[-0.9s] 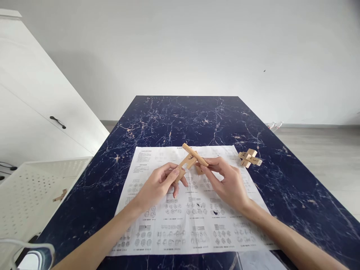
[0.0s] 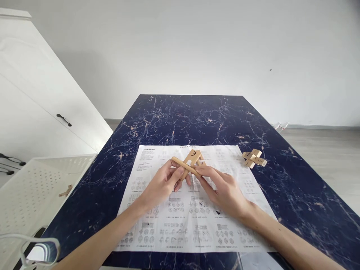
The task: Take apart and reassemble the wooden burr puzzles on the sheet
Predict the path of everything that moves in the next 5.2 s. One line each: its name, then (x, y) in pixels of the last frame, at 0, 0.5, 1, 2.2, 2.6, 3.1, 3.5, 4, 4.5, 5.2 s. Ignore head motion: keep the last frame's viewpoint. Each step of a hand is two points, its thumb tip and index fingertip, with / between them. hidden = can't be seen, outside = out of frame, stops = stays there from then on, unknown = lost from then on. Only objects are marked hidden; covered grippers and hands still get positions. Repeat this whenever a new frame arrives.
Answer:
flat wooden piece marked 3: (190, 163) (190, 161) (190, 161) (176, 150) (181, 151) (178, 159) (178, 166) (174, 170) (180, 173) (185, 176)
flat wooden piece marked 2: (185, 166) (186, 165) (184, 166) (175, 156) (179, 158) (180, 167) (179, 169) (180, 171) (186, 176) (190, 180)
flat wooden piece marked 1: (201, 160) (201, 160) (201, 160) (205, 157) (204, 159) (203, 161) (201, 164) (201, 167) (196, 173) (193, 178)
left hand: (187, 166)/(188, 170) (188, 167)/(187, 172) (188, 167)/(187, 172) (179, 162)/(181, 159) (182, 164)/(185, 159) (190, 171)/(190, 171) (190, 170)/(184, 172) (191, 173)/(181, 176) (195, 179)/(185, 182) (192, 187)/(185, 185)
right hand: (201, 179)/(192, 175) (200, 179)/(192, 176) (200, 181)/(189, 175) (203, 161)/(205, 164) (205, 161)/(206, 172) (204, 166)/(200, 173) (199, 170)/(196, 186) (201, 177)/(199, 199) (196, 186)/(195, 206) (193, 190)/(189, 213)

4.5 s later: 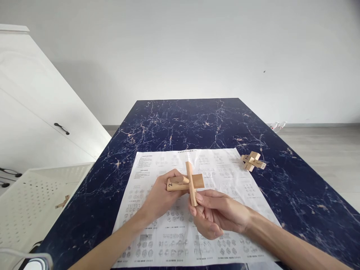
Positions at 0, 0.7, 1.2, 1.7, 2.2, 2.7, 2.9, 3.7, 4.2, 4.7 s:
flat wooden piece marked 3: (179, 180) (184, 183) (188, 184) (193, 177) (201, 179) (202, 180) (203, 180) (229, 179) (269, 182) (271, 184)
flat wooden piece marked 2: (185, 184) (189, 188) (193, 191) (194, 186) (194, 184) (194, 184) (195, 183) (229, 181) (269, 188) (268, 186)
flat wooden piece marked 1: (191, 184) (189, 189) (192, 192) (193, 191) (196, 184) (196, 184) (197, 184) (227, 174) (267, 188) (267, 191)
left hand: (193, 186)/(184, 190) (192, 195)/(184, 193) (199, 200)/(188, 199) (196, 196)/(189, 203) (191, 185)/(193, 197) (194, 187)/(197, 193) (194, 188)/(198, 191) (192, 187)/(195, 183) (157, 197)/(161, 191) (121, 225)/(120, 200)
right hand: (194, 195)/(194, 216) (191, 199)/(189, 224) (194, 207)/(191, 231) (195, 203)/(183, 223) (193, 196)/(197, 214) (194, 197)/(198, 216) (195, 196)/(199, 216) (221, 191)/(237, 221) (267, 200)/(258, 210) (262, 201)/(260, 207)

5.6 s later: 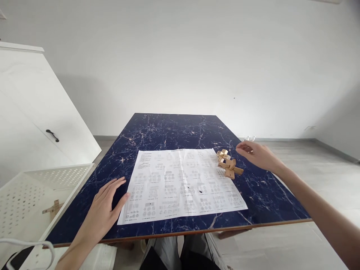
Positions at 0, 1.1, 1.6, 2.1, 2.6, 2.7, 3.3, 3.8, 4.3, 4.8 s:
small pale wooden burr puzzle: (223, 156) (184, 158) (171, 164) (174, 163) (176, 163) (175, 160) (172, 164) (176, 168) (177, 169) (169, 168)
left hand: (129, 194)/(127, 182) (165, 170)/(166, 160) (178, 174)/(174, 155) (179, 171)/(178, 157) (181, 174)/(179, 157) (179, 169)/(177, 154) (179, 173)/(175, 157) (183, 181)/(179, 161) (179, 174)/(182, 175) (168, 165)/(174, 177)
right hand: (235, 149)/(237, 151) (187, 162)/(186, 154) (177, 166)/(176, 162) (180, 167)/(177, 163) (181, 165)/(180, 161) (181, 164)/(180, 158) (179, 167)/(178, 166) (180, 168)/(188, 175) (181, 168)/(188, 175) (171, 163)/(177, 172)

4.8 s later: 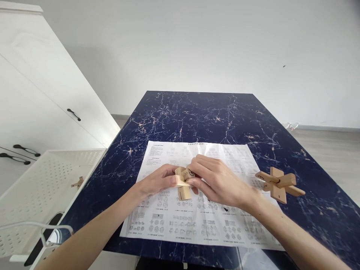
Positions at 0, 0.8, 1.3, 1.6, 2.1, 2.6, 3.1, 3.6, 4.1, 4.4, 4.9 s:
flat wooden piece marked 3: (284, 181) (284, 181) (284, 181) (284, 181) (284, 181) (284, 181) (284, 181) (284, 181) (284, 181) (271, 175) (230, 165)
flat wooden piece marked 2: (280, 184) (280, 184) (280, 184) (280, 184) (280, 184) (280, 184) (280, 184) (280, 184) (280, 184) (272, 178) (230, 161)
flat wooden piece marked 1: (278, 187) (278, 187) (278, 187) (278, 187) (278, 187) (278, 187) (278, 187) (278, 187) (278, 187) (268, 181) (228, 169)
small pale wooden burr puzzle: (184, 181) (181, 158) (185, 160) (182, 156) (186, 159) (179, 165) (167, 157) (150, 150) (147, 150) stops
left hand: (182, 181)/(191, 191) (179, 152)/(186, 159) (183, 156)/(192, 153) (176, 153)/(185, 142) (180, 164)/(183, 155) (190, 179)/(187, 155) (178, 163)/(170, 152) (163, 154)/(148, 139) (181, 158)/(177, 141) (194, 171)/(197, 161) (200, 178)/(199, 157)
right hand: (188, 177)/(195, 185) (199, 157)/(203, 162) (190, 166)/(188, 170) (198, 158)/(195, 158) (199, 160)/(200, 161) (193, 168)/(186, 170) (192, 169)/(188, 169) (221, 192)/(211, 187) (292, 194)/(292, 179) (276, 186)/(277, 176) (243, 171)/(245, 182)

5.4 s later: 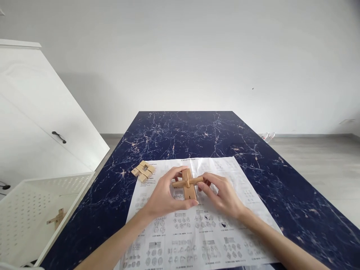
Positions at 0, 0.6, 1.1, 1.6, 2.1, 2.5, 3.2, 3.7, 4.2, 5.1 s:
flat wooden piece marked 3: (188, 182) (190, 184) (189, 188) (190, 187) (192, 188) (194, 183) (192, 183) (191, 181) (194, 174) (193, 175)
flat wooden piece marked 2: (187, 180) (189, 182) (188, 185) (189, 185) (190, 186) (194, 181) (194, 179) (196, 177) (199, 176) (197, 178)
flat wooden piece marked 1: (189, 187) (191, 188) (190, 193) (191, 192) (192, 192) (194, 189) (196, 190) (197, 188) (201, 180) (199, 185)
left hand: (198, 203)/(191, 169) (198, 204)/(192, 172) (198, 212)/(193, 173) (199, 210)/(193, 173) (200, 214)/(195, 175) (201, 213)/(193, 169) (193, 184)/(193, 171) (196, 191)/(193, 170) (193, 181)/(195, 191) (190, 178)/(189, 188)
right hand: (199, 182)/(199, 189) (200, 185)/(197, 183) (201, 190)/(197, 191) (201, 189)/(196, 189) (203, 190)/(199, 187) (204, 186)/(201, 183) (203, 184)/(200, 185) (203, 182)/(198, 185) (205, 177)/(199, 180) (200, 184)/(202, 194)

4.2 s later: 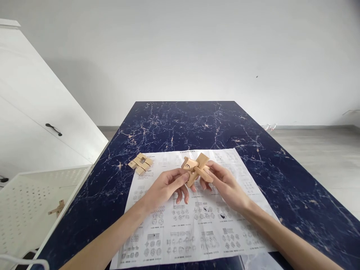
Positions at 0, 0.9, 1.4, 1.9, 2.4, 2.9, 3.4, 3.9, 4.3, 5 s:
flat wooden piece marked 3: (192, 167) (191, 167) (189, 167) (190, 166) (185, 169) (179, 175) (178, 177) (180, 181) (178, 182) (183, 182)
flat wooden piece marked 2: (197, 169) (196, 171) (197, 174) (196, 174) (192, 177) (188, 182) (186, 184) (187, 186) (183, 194) (188, 183)
flat wooden piece marked 1: (200, 173) (197, 178) (197, 180) (197, 179) (192, 183) (194, 182) (193, 181) (193, 181) (189, 172) (135, 186)
left hand: (191, 174)/(193, 184) (188, 171)/(187, 181) (188, 174)/(185, 184) (187, 169)/(189, 170) (199, 197)/(195, 164) (200, 196)/(194, 165) (195, 196)/(187, 158) (195, 199)/(186, 158) (190, 188)/(182, 152) (146, 193)/(124, 175)
right hand: (204, 170)/(197, 173) (199, 176)/(200, 186) (197, 183)/(202, 169) (196, 179)/(196, 164) (193, 186)/(194, 170) (191, 194)/(191, 172) (192, 194)/(192, 168) (194, 194)/(194, 168) (192, 192)/(195, 178) (192, 190)/(191, 185)

